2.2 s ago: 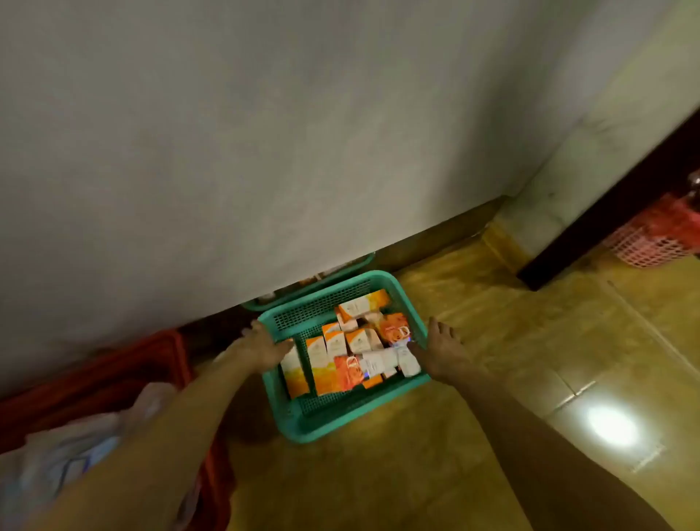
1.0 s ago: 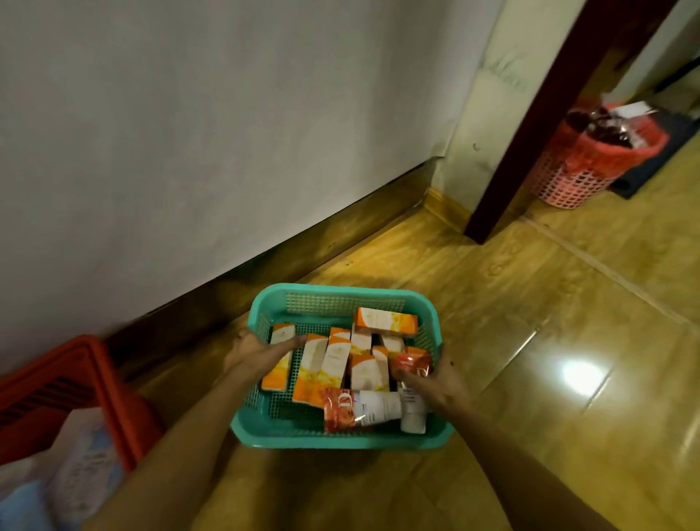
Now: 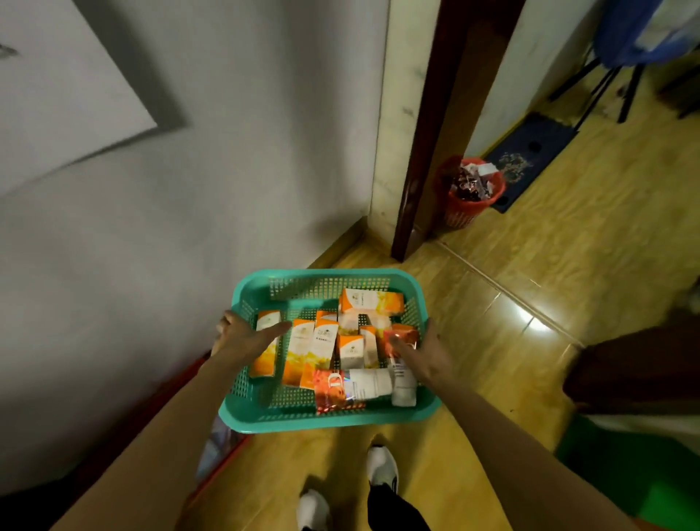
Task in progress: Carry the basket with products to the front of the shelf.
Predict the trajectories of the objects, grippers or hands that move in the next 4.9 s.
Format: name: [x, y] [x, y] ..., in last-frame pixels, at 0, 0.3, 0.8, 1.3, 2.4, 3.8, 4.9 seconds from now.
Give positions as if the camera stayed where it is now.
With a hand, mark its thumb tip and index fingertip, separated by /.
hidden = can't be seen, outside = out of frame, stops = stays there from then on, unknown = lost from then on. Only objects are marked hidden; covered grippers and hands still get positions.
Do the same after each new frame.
green plastic basket: [330, 350] [351, 414] outside hidden hidden hidden outside
left hand: [291, 324]/[226, 313] [301, 349]/[230, 316] [369, 446]/[328, 384] outside/[483, 526] unknown
right hand: [388, 331]/[427, 318] [418, 367]/[455, 354] outside outside unknown

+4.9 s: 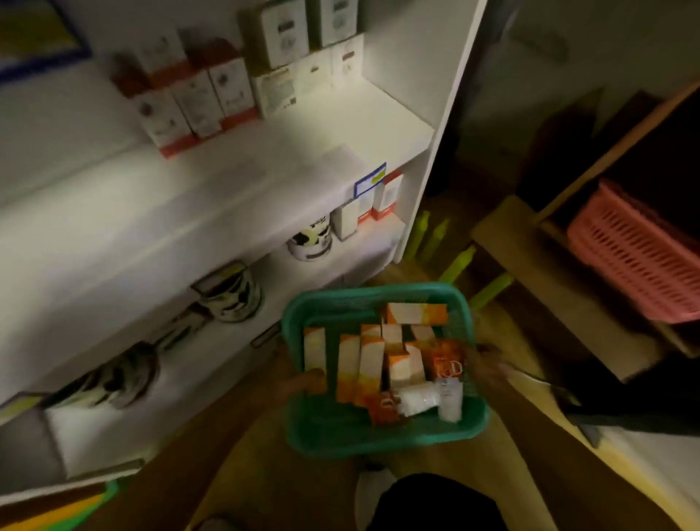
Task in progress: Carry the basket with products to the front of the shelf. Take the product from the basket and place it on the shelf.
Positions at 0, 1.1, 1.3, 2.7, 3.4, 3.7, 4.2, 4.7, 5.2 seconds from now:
green plastic basket: [383, 369] [402, 385] [392, 391] stops
orange and white tube: [404, 402] [404, 402] [404, 402] [409, 339] [370, 135] hidden outside outside outside
orange and white carton: [370, 370] [370, 370] [370, 370] [358, 354] [223, 183] outside outside outside outside
left hand: [325, 378]/[316, 339] [339, 377]/[309, 345] [370, 382]/[347, 351] [378, 369]/[356, 339] [238, 245]/[168, 116] unknown
right hand: [459, 342]/[468, 354] [421, 355]/[429, 328] [396, 400]/[395, 363] [407, 355]/[417, 340] [344, 193]/[373, 142] outside outside outside outside

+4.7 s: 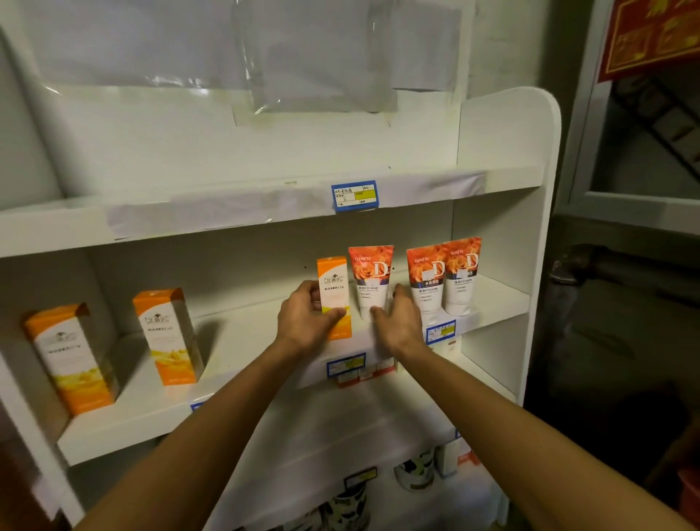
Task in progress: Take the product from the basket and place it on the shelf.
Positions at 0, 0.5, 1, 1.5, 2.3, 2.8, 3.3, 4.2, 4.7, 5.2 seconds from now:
orange and white carton: [335, 297] [336, 281] stops
orange and white carton: outside outside outside outside outside outside outside [397, 520] [315, 377] [255, 325]
orange and white carton: outside outside outside outside outside outside outside [454, 504] [377, 383] [307, 326]
left hand: [340, 311]/[324, 287] [345, 314]/[302, 279] [441, 512]/[410, 442] outside outside outside outside [399, 495]/[396, 452] [321, 352]/[310, 314] [252, 307]/[257, 274]
right hand: [373, 307]/[388, 291] [403, 337]/[412, 313] [495, 483]/[499, 448] outside outside outside outside [450, 492]/[444, 450] [371, 367]/[375, 326] [296, 303]/[300, 270]

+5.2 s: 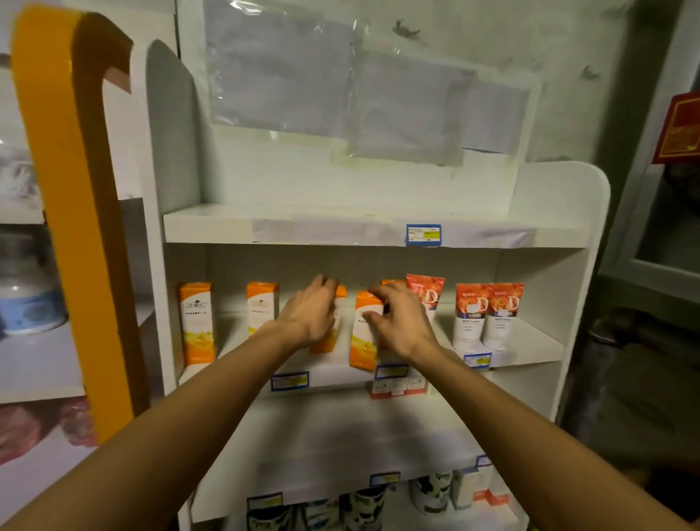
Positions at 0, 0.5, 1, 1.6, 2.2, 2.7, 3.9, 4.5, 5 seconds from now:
orange and white carton: [327, 322] [320, 311] [314, 309] stops
orange and white carton: [366, 331] [345, 316] stops
left hand: [329, 307]/[335, 282] [319, 294]/[324, 271] [328, 295]/[325, 255] [351, 331]/[336, 279] [436, 492]/[419, 429] outside outside outside outside
right hand: [365, 310]/[370, 285] [343, 296]/[344, 274] [347, 297]/[350, 260] [381, 344]/[392, 303] [499, 501]/[507, 452] outside outside outside outside

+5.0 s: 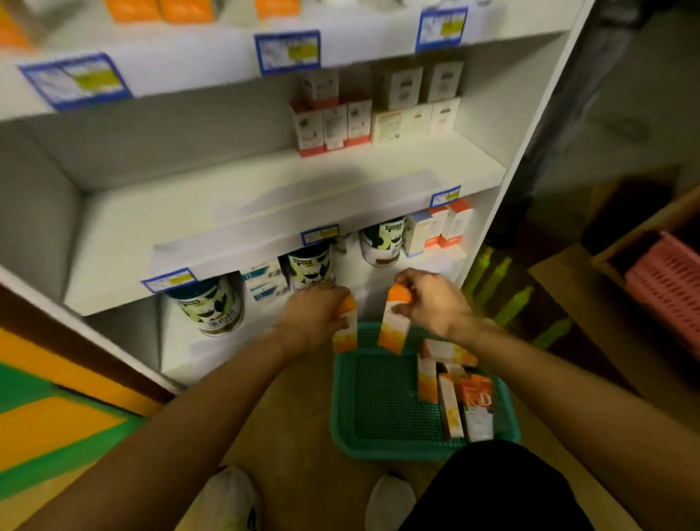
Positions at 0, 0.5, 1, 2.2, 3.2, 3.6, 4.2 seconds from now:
orange and white carton: [346, 324] [280, 218] outside outside stops
orange and white carton: [395, 319] [351, 213] outside outside stops
left hand: [346, 320]/[348, 297] [284, 201]/[275, 160] outside outside [362, 141]/[336, 64] [416, 316]/[398, 272] [422, 379]/[406, 353]
right hand: [392, 310]/[394, 281] [335, 186]/[338, 140] outside outside [425, 135]/[461, 80] [482, 320]/[499, 284] [461, 367]/[465, 341]

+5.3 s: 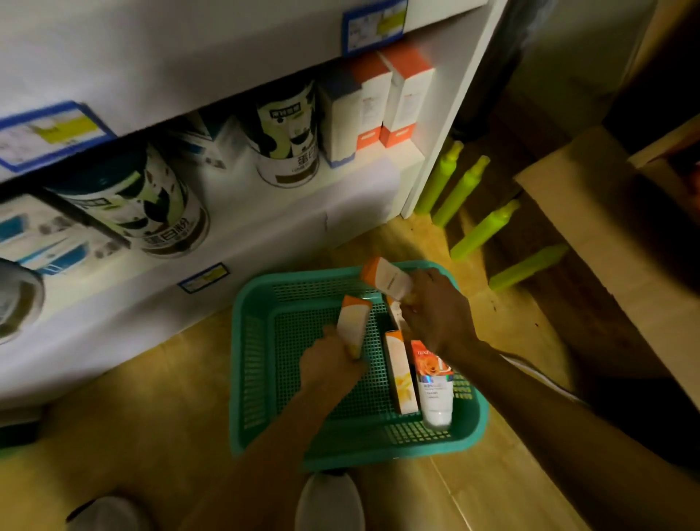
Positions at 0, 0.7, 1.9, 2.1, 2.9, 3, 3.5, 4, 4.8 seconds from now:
orange and white carton: [352, 326] [234, 246] hidden hidden hidden hidden hidden hidden hidden
orange and white carton: [389, 279] [332, 219] hidden hidden hidden hidden hidden hidden hidden
left hand: [365, 358]/[336, 336] [263, 315]/[219, 255] unknown
right hand: [402, 306]/[407, 278] [321, 279]/[347, 228] unknown

